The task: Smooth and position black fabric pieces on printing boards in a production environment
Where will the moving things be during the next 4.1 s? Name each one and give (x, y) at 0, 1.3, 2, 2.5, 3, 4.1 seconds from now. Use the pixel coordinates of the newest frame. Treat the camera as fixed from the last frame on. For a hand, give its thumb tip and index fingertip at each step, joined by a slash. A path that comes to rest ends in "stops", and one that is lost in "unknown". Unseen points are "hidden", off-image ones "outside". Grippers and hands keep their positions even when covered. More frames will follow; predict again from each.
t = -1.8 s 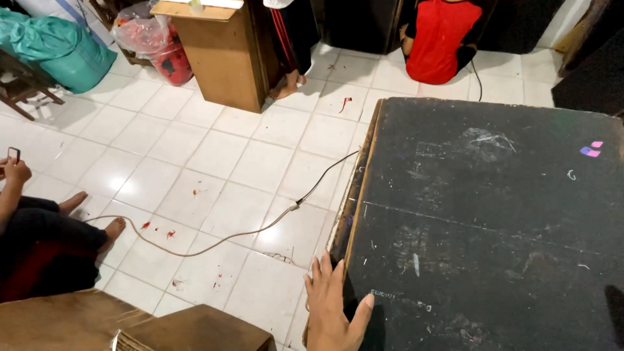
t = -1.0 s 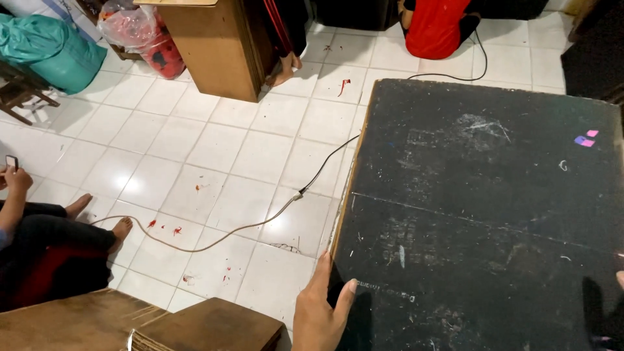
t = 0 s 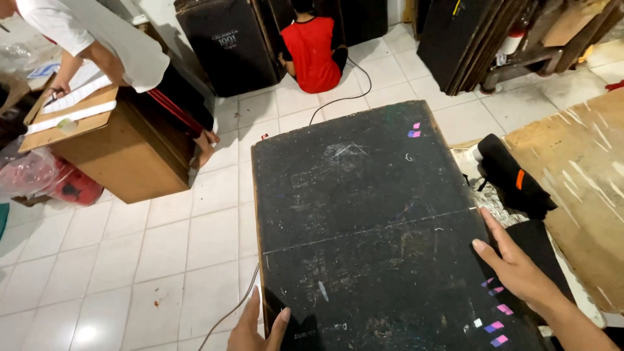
black fabric sleeve piece: (540, 253) (540, 253) (540, 253) (540, 253) (540, 253) (572, 267)
left hand: (290, 307)/(253, 289) (380, 223)/(354, 190) (381, 223)/(355, 191) (378, 227)/(365, 206) (375, 228)/(368, 207) (399, 248)/(365, 223)
right hand: (476, 240)/(482, 206) (390, 141)/(383, 128) (412, 125)/(413, 129) unknown

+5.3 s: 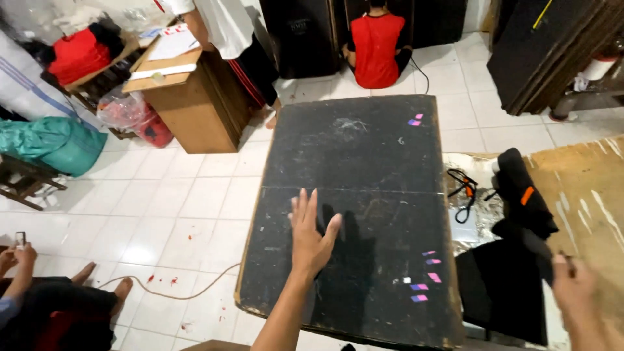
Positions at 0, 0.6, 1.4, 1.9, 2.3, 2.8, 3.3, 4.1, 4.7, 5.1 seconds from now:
black fabric sleeve piece: (534, 249) (445, 240) (356, 214) (260, 185) (279, 197) (277, 192) (374, 215) (324, 79) (342, 131) (347, 135)
left hand: (333, 216)/(311, 191) (254, 265)/(242, 248) (274, 218)/(268, 187) (300, 220)/(310, 223) (320, 227)/(301, 233) (308, 232)/(286, 241) (232, 192)/(223, 188) (238, 85)/(247, 81) (281, 133)/(277, 129) (284, 126)/(280, 132)
right hand: (556, 257)/(552, 262) (469, 245)/(469, 255) unknown

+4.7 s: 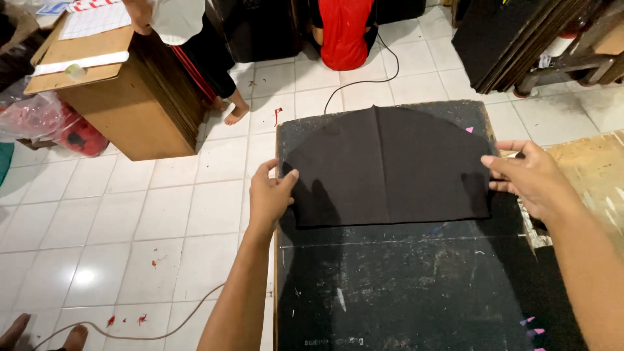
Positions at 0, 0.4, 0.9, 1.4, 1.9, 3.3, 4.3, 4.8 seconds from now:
black fabric sleeve piece: (384, 168) (384, 168) (385, 169) (383, 171) (383, 173) (386, 181) stops
left hand: (294, 172)/(281, 162) (292, 158)/(285, 165) (300, 194)/(290, 180) (304, 218)/(303, 220) (304, 228)/(304, 230) (312, 233)/(300, 240) (307, 255)/(282, 218) (353, 210)/(340, 174)
right hand: (485, 160)/(496, 149) (474, 146)/(483, 148) (477, 188)/(490, 171) (484, 211)/(486, 212) (491, 221)/(492, 223) (489, 234)/(495, 238) (531, 148)/(562, 142) (379, 231)/(368, 193)

